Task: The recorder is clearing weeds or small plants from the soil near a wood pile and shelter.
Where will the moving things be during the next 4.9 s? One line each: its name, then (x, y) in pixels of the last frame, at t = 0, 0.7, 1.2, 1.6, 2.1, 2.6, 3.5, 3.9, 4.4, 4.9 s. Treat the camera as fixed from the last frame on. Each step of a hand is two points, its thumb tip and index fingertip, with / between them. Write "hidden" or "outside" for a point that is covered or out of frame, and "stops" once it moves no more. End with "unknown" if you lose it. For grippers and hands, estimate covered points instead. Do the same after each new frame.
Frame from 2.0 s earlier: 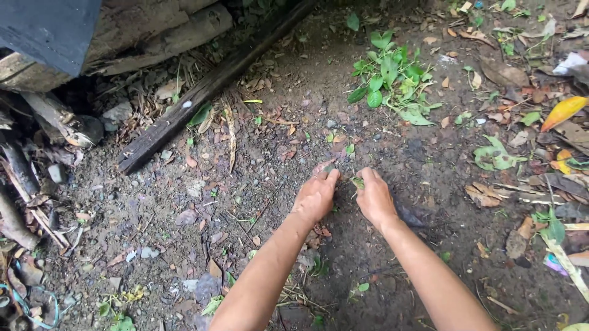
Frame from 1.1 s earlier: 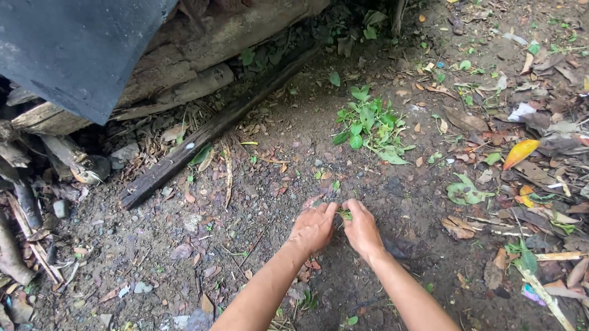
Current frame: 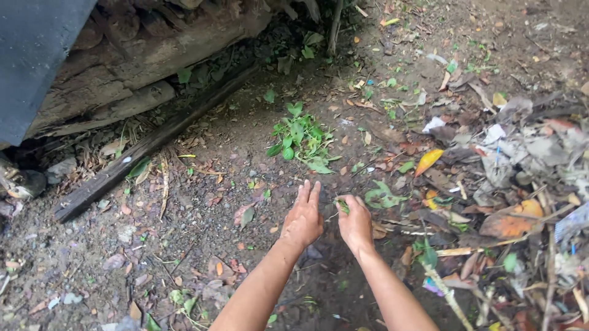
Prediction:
small bunch of green weeds: (341, 206) (342, 152) (333, 139) (348, 134) (346, 122) (314, 126) (285, 117) (283, 120) (292, 126) (324, 126)
round-leaved seedling: (270, 96) (270, 96) (270, 96) (270, 96) (270, 96) (270, 96) (270, 96) (261, 88) (283, 93) (306, 112)
left hand: (320, 219)/(316, 184) (304, 142)/(312, 109) (302, 130)/(309, 90) (311, 123)/(312, 81) (327, 122)/(317, 85) (285, 121)/(278, 95) (260, 115)/(260, 104) (259, 113)/(261, 109) (282, 122)/(282, 121) (309, 125)/(308, 122)
right hand: (338, 204)/(340, 198) (337, 150)/(343, 148) (331, 140)/(336, 133) (344, 131)/(347, 132) (337, 120)/(339, 119) (308, 122)/(308, 121) (284, 117)/(285, 110) (283, 121)/(284, 117) (289, 124)/(291, 123) (321, 124)/(327, 121)

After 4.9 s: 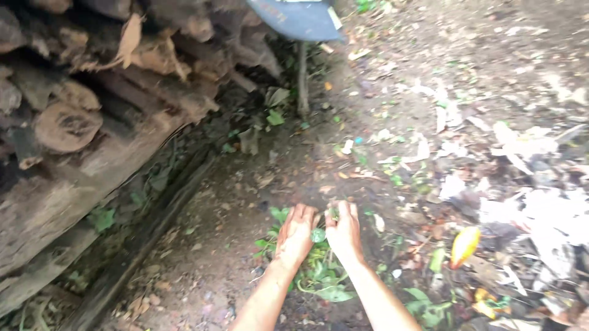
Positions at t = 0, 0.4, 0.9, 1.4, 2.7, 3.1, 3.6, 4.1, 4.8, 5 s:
leafy green weed sprig: hidden (390, 183) (390, 183) (390, 183) (390, 183) (388, 174) (386, 165) (401, 166) (413, 139) (407, 136)
left hand: (314, 220)/(312, 215) (311, 242)/(324, 211) (346, 240)/(356, 202) (373, 230)/(382, 193) (389, 186)/(393, 165) (390, 183)/(391, 177) (390, 175)/(389, 173) (408, 156)/(405, 149) (403, 141)/(401, 137) (393, 127)/(394, 122)
right hand: (329, 212)/(336, 205) (352, 226)/(348, 210) (369, 217)/(366, 209) (397, 216)/(393, 210) (403, 187)/(403, 183) (403, 189)/(403, 188) (404, 185)/(404, 187) (411, 164)/(412, 165) (413, 149)/(411, 147) (401, 138)/(401, 136)

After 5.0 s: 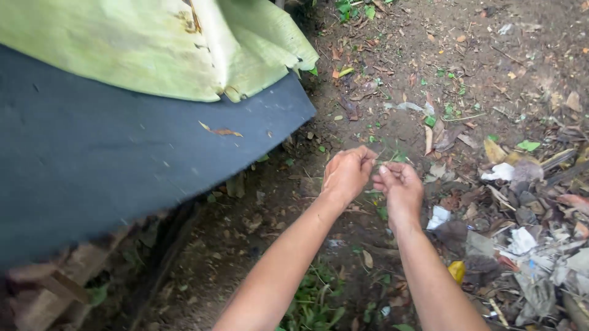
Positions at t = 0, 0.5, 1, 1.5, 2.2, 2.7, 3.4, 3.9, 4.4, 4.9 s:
leafy green weed sprig: (392, 159) (383, 157) (345, 149) (353, 157) (349, 165) (349, 166) (346, 161) (316, 176) (306, 189) (295, 202)
thin-stemmed seedling: (376, 151) (376, 151) (376, 151) hidden hidden (375, 150) (348, 137) (331, 172) hidden hidden
left hand: (371, 163)/(371, 155) (368, 165)/(369, 160) (348, 156)/(345, 154) (353, 160)/(350, 158) (348, 168)/(346, 165) (349, 170)/(347, 167) (350, 168)/(347, 166) (334, 183)/(328, 176) (314, 190)/(303, 202) (338, 183)/(334, 180)
right hand: (383, 168)/(383, 165) (378, 166)/(378, 166) (355, 157)/(351, 157) (377, 154)/(371, 152) (366, 167)/(362, 164) (364, 165)/(362, 161) (364, 148)/(364, 148) (337, 173)/(336, 172) (321, 189)/(321, 190) (353, 182)/(352, 179)

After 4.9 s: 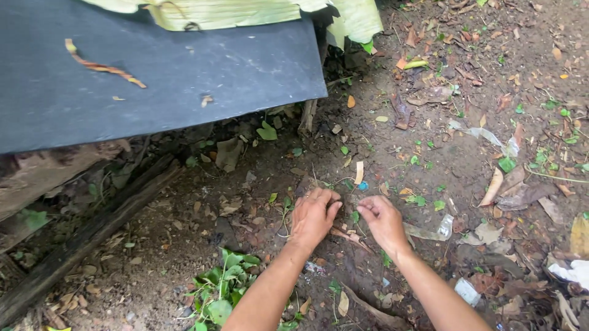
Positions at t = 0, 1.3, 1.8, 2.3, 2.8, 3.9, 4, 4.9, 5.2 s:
tiny green seedling: (417, 200) (417, 200) (417, 200) (417, 200) (408, 190) (422, 178) (419, 176) (402, 161) (404, 163)
left hand: (339, 205)/(336, 199) (334, 200)/(330, 190) (338, 196)/(339, 178) (371, 201)/(375, 183) (384, 203)/(390, 185) (383, 197)/(391, 166) (387, 198)/(395, 164) (372, 190)/(389, 152) (376, 192)/(392, 150)
right hand: (359, 209)/(360, 205) (350, 192)/(350, 186) (358, 190)/(356, 184) (414, 194)/(419, 183) (402, 199)/(407, 192) (413, 183)/(416, 185) (413, 180)/(416, 179) (395, 168)/(399, 168) (396, 171)/(401, 170)

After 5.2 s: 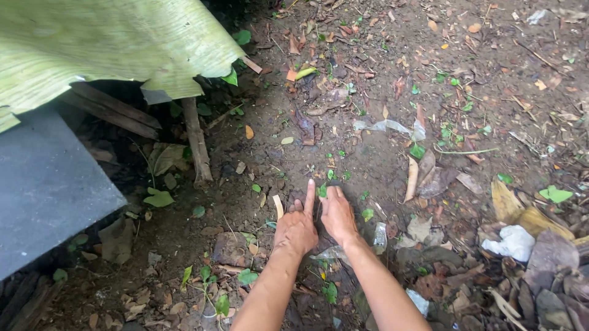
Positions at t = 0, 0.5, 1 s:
tiny green seedling: (322, 191) (286, 230) hidden
left hand: (309, 229)/(308, 181) (278, 237)/(286, 199) (261, 256)/(266, 213)
right hand: (323, 197)/(328, 195) (296, 224)/(293, 215) (278, 245)/(279, 237)

